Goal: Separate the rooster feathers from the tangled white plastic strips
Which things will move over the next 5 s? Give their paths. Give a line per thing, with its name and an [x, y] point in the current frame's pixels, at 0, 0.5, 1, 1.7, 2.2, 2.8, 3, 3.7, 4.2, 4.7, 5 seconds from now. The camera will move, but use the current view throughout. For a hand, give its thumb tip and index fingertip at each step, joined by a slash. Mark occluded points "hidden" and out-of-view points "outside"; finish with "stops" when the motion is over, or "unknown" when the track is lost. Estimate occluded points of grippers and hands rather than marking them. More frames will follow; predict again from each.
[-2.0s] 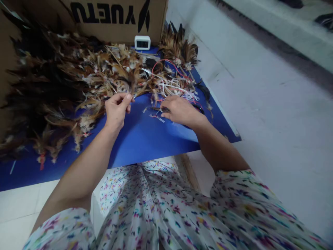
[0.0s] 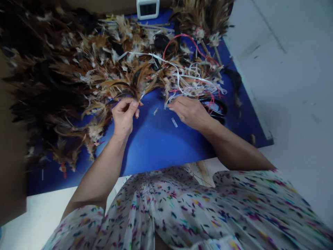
brown and black feather tuft: [137, 87] [136, 85] [128, 87] [117, 84] [115, 84] [116, 84] [117, 84] [118, 84] [122, 85] [135, 94] [139, 95]
brown feather tuft with white base: hidden hidden hidden hidden [152, 86] [162, 91] [160, 108] [142, 131] stops
left hand: [139, 101]/[136, 105] [139, 96]/[135, 102] [132, 105]/[129, 106] [120, 94]/[119, 101] [121, 94]/[120, 101] [121, 96]/[121, 101] [121, 97]/[122, 101] [123, 96]/[122, 102] [128, 100]/[126, 103] [139, 108]/[135, 109] [142, 109]/[138, 110]
right hand: [172, 107]/[166, 109] [175, 103]/[169, 101] [170, 105]/[163, 105] [147, 93]/[144, 94] [147, 84]/[146, 87] [156, 81]/[159, 74] [152, 107]/[149, 105] [138, 94]/[136, 94] [149, 91]/[145, 89] [149, 102]/[145, 103] [148, 104]/[145, 105]

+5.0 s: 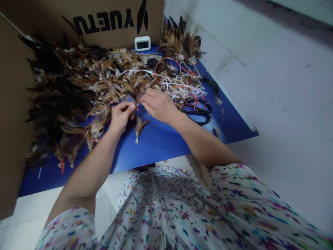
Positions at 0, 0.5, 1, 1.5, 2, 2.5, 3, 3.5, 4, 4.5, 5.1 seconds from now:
right hand: [143, 102]/[141, 104] [143, 103]/[141, 105] [142, 103]/[141, 106] [141, 104]/[141, 106] [140, 104]/[141, 106] [139, 103]/[139, 104] [166, 82]/[162, 84] unknown

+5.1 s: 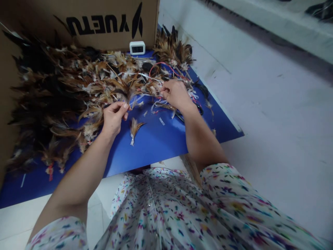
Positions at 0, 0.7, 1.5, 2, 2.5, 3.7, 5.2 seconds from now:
brown and black feather tuft: [127, 94] [127, 94] [121, 92] [120, 92] [120, 92] [124, 92] [132, 97]
tangle of white plastic strips: [171, 94] [180, 93] [169, 93] [167, 95] [171, 92] [172, 91] [170, 92]
left hand: [130, 104]/[127, 108] [130, 105]/[127, 108] [124, 102]/[122, 106] [123, 102]/[121, 106] [123, 102]/[121, 106] [126, 103]/[123, 106] [137, 109]/[133, 112]
right hand: [163, 92]/[159, 94] [157, 99]/[155, 101] [169, 83]/[164, 82] [164, 84]/[161, 85] [174, 75]/[173, 76] [187, 86]/[189, 83] [141, 104]/[141, 107]

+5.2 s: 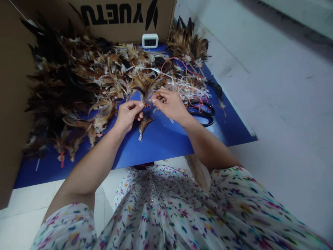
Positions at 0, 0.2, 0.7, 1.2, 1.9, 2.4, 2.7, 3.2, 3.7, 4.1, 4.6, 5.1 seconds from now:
brown and black feather tuft: [144, 91] [144, 91] [142, 93] [150, 103] [145, 99] [148, 91] [146, 100] [146, 89] [143, 96] [143, 99] [144, 88] [144, 88]
left hand: [148, 104]/[143, 107] [147, 103]/[143, 107] [141, 101]/[140, 105] [145, 107]/[147, 110] [144, 107]/[147, 109] [141, 102]/[142, 104] [144, 108]/[147, 109] [138, 99]/[138, 103] [139, 102]/[140, 106] [141, 105]/[143, 107] [138, 98]/[138, 103] [140, 102]/[141, 105]
right hand: [152, 99]/[152, 102] [152, 99]/[152, 102] [157, 98]/[155, 102] [138, 89]/[139, 94] [148, 105]/[149, 109] [149, 107]/[152, 107] [151, 106]/[149, 109] [142, 105]/[146, 106] [143, 103]/[142, 106] [145, 98]/[144, 102] [138, 101]/[144, 101] [139, 98]/[144, 100]

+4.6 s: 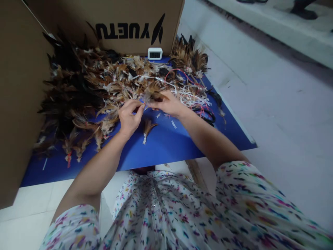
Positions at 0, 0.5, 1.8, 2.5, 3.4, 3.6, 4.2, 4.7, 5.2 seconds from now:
brown and black feather tuft: [151, 95] [150, 95] [150, 101] [150, 105] [150, 109] [150, 107] [151, 111] stops
left hand: [145, 104]/[144, 108] [146, 107]/[147, 110] [148, 106]/[144, 108] [149, 107]/[144, 108] [152, 108]/[144, 109] [152, 109]/[143, 108] [153, 111]/[144, 108] stops
right hand: [144, 107]/[150, 107] [145, 104]/[150, 105] [145, 108]/[151, 108] [146, 107]/[151, 108] [151, 108]/[150, 106] stops

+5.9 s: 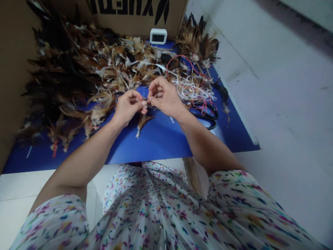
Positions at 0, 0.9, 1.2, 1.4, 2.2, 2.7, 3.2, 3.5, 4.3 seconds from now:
left hand: [150, 102]/[140, 100] [153, 103]/[143, 102] [154, 104]/[142, 102] [152, 104]/[142, 102] [153, 107]/[145, 105] [152, 103]/[142, 101] [148, 97]/[139, 99] [147, 97]/[139, 99] [142, 90]/[131, 93]
right hand: [146, 99]/[149, 91] [145, 98]/[147, 90] [145, 99]/[147, 91] [145, 101]/[145, 93] [144, 103]/[142, 106] [154, 104]/[150, 102] [146, 106]/[145, 104] [146, 106]/[146, 106] [151, 94]/[148, 93]

